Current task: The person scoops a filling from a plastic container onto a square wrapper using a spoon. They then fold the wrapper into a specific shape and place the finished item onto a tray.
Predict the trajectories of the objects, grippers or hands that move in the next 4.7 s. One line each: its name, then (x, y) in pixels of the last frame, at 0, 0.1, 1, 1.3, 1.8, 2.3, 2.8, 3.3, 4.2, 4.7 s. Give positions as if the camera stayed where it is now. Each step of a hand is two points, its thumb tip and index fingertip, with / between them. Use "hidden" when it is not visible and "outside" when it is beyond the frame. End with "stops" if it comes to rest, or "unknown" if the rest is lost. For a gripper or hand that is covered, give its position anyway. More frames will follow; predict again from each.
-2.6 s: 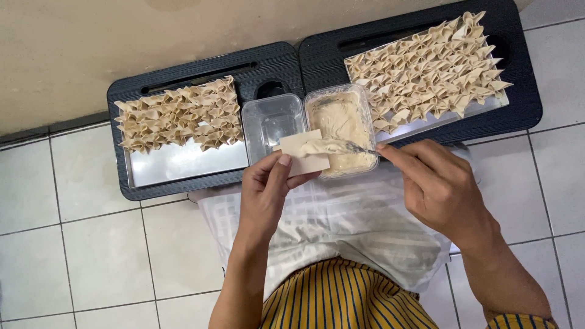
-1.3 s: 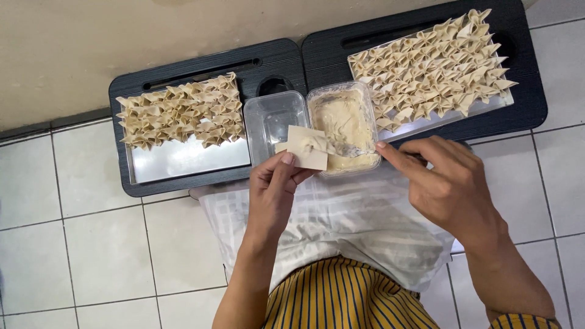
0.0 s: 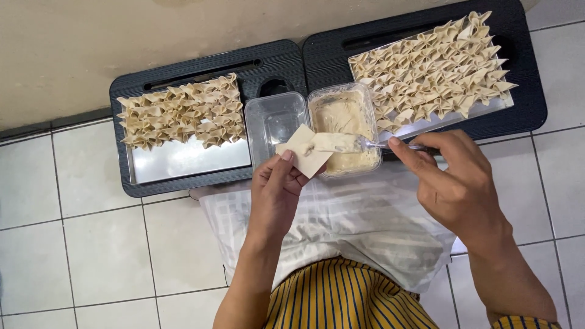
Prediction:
square dough wrapper with filling: (307, 151) (307, 151) (305, 151) (310, 153) (305, 149) (303, 149) (301, 148) (303, 142) (297, 144) (307, 156)
metal fork: (380, 144) (380, 146) (379, 145) (378, 144) (379, 150) (370, 157) (374, 151) (378, 146) (384, 133) (366, 152)
left hand: (286, 155)/(302, 164) (289, 158)/(305, 166) (290, 162)/(308, 171) (296, 161)/(312, 161) (288, 157)/(306, 156) (288, 155)/(311, 157) (286, 162)/(306, 164) (285, 148)/(305, 150) (279, 152)/(299, 153) (288, 162)/(303, 151)
right hand: (428, 157)/(392, 140) (429, 157)/(393, 143) (431, 157)/(395, 140) (431, 161)/(398, 142) (429, 161)/(393, 147) (425, 167)/(386, 152) (424, 160)/(387, 146) (426, 159)/(391, 142) (429, 150)/(399, 131) (375, 153)/(366, 139)

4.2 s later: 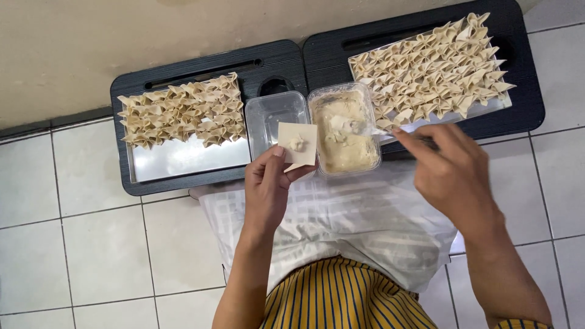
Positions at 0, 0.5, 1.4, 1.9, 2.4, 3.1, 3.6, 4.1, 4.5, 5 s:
square dough wrapper with filling: (297, 143) (307, 155) (328, 158) (331, 162) (326, 171) (327, 166) (328, 167) (335, 171) (326, 175) (327, 177)
metal fork: (384, 133) (365, 152) hidden hidden hidden hidden hidden hidden hidden hidden
left hand: (279, 151)/(299, 152) (288, 161)/(303, 150) (325, 182)/(324, 146) (332, 185)/(324, 151) (335, 183)/(326, 155) (329, 176)/(315, 151) (328, 174)/(319, 159) (325, 182)/(324, 165) (319, 181)/(309, 167) (324, 179)/(324, 177)
right hand: (428, 150)/(399, 131) (375, 152)/(365, 138) (334, 176)/(337, 176) (337, 176)/(339, 177) (341, 178)/(341, 176) (340, 163)/(345, 166) (342, 161)/(346, 162) (341, 166)/(349, 148) (335, 173)/(340, 150) (333, 180)/(336, 157)

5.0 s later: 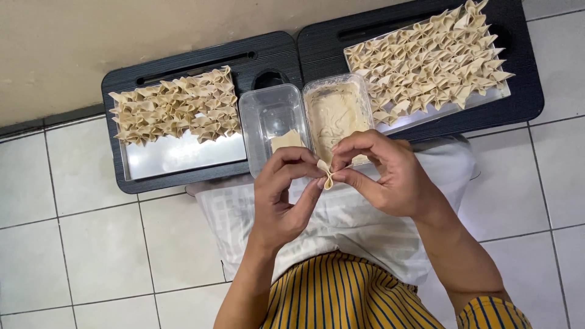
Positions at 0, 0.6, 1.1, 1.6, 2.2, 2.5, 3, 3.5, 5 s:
square dough wrapper with filling: (326, 174) (327, 165) (322, 164) (320, 165) (314, 162) (307, 159) (312, 160) (318, 167) (320, 164)
left hand: (324, 176)/(324, 174) (327, 180)/(327, 168) (324, 179)/(322, 171) (323, 176)/(321, 172) (306, 168)/(304, 162) (295, 163)/(295, 159) (303, 172)/(279, 145) (305, 172)/(303, 168) (312, 172)/(299, 174)
right hand: (333, 177)/(336, 153) (334, 167)/(338, 146) (330, 166)/(336, 146) (329, 168)/(336, 148) (323, 171)/(333, 143) (321, 169)/(328, 158) (328, 164)/(331, 150) (334, 163)/(327, 147) (324, 160)/(325, 146)

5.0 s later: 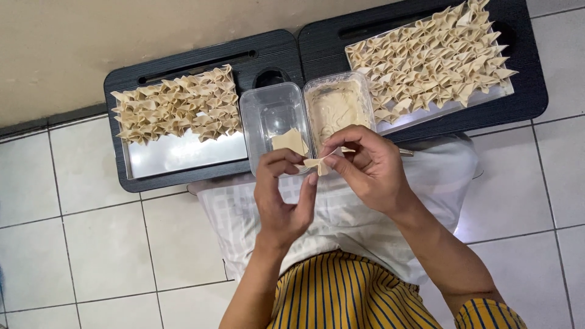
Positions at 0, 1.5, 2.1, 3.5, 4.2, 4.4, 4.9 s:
square dough wrapper with filling: (321, 163) (303, 156) (307, 155) (313, 161) (323, 173) (323, 174) (312, 181)
left hand: (313, 171)/(300, 173) (291, 160)/(290, 158) (299, 160)/(298, 160) (310, 169)/(315, 165) (317, 183)/(316, 176) (316, 184)/(315, 177) (313, 189)/(309, 181)
right hand: (325, 158)/(326, 145) (314, 161)/(314, 152) (317, 159)/(320, 156) (329, 156)/(325, 166) (331, 165)/(336, 173) (331, 172)/(333, 172) (316, 192)/(320, 180)

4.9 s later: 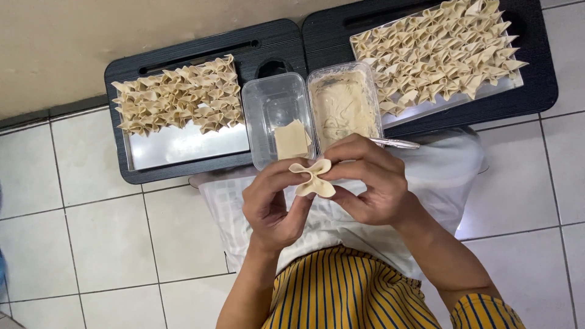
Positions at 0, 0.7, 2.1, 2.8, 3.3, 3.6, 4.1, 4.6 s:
square dough wrapper with filling: (313, 178) (314, 185) (310, 190) (307, 193) (302, 202) (298, 207) (272, 196) (262, 191)
left hand: (314, 186)/(310, 178) (312, 192)/(309, 183) (309, 194)/(306, 188) (304, 194)/(303, 188) (298, 202)/(298, 198) (294, 206)/(291, 202) (267, 196)/(270, 187) (250, 188)/(250, 172)
right hand: (317, 189)/(321, 177) (322, 183)/(326, 170) (315, 182)/(322, 174) (312, 188)/(318, 177) (307, 195)/(313, 186) (305, 198)/(311, 194) (292, 212)/(284, 187) (269, 182)/(261, 177)

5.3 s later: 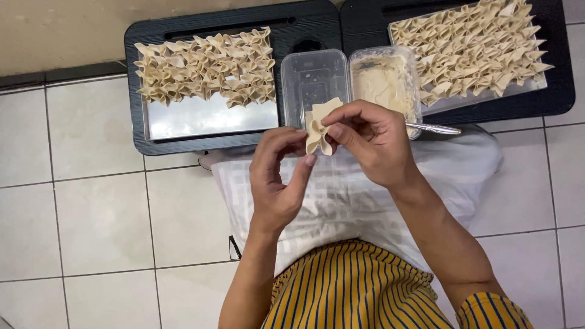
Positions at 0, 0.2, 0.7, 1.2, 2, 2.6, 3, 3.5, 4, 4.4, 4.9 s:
square dough wrapper with filling: (317, 138) (319, 144) (327, 146) (313, 148) (211, 97) (212, 94) (219, 92) (220, 92) (227, 96) stops
plain square dough wrappers: (327, 109) (327, 109) (327, 109) (327, 109) (327, 109) (327, 109) (327, 109) (327, 109) (327, 109) (336, 113) (344, 112)
left hand: (313, 151)/(305, 133) (315, 146)/(313, 136) (322, 146)/(321, 140) (300, 149)/(303, 138) (291, 159)/(296, 160) (284, 161)/(289, 161) (283, 162)/(287, 163) (283, 161)/(288, 161) (281, 157)/(284, 166) (326, 138)/(328, 121) (332, 131)/(332, 109)
right hand: (331, 126)/(326, 123) (333, 135)/(328, 131) (337, 145)/(333, 139) (328, 141)/(324, 138) (215, 89)/(216, 89) (215, 82)/(215, 84) (223, 89)/(219, 75) (225, 89)/(216, 64) (277, 115)/(283, 116) (348, 134)/(343, 110) (350, 128)/(346, 105)

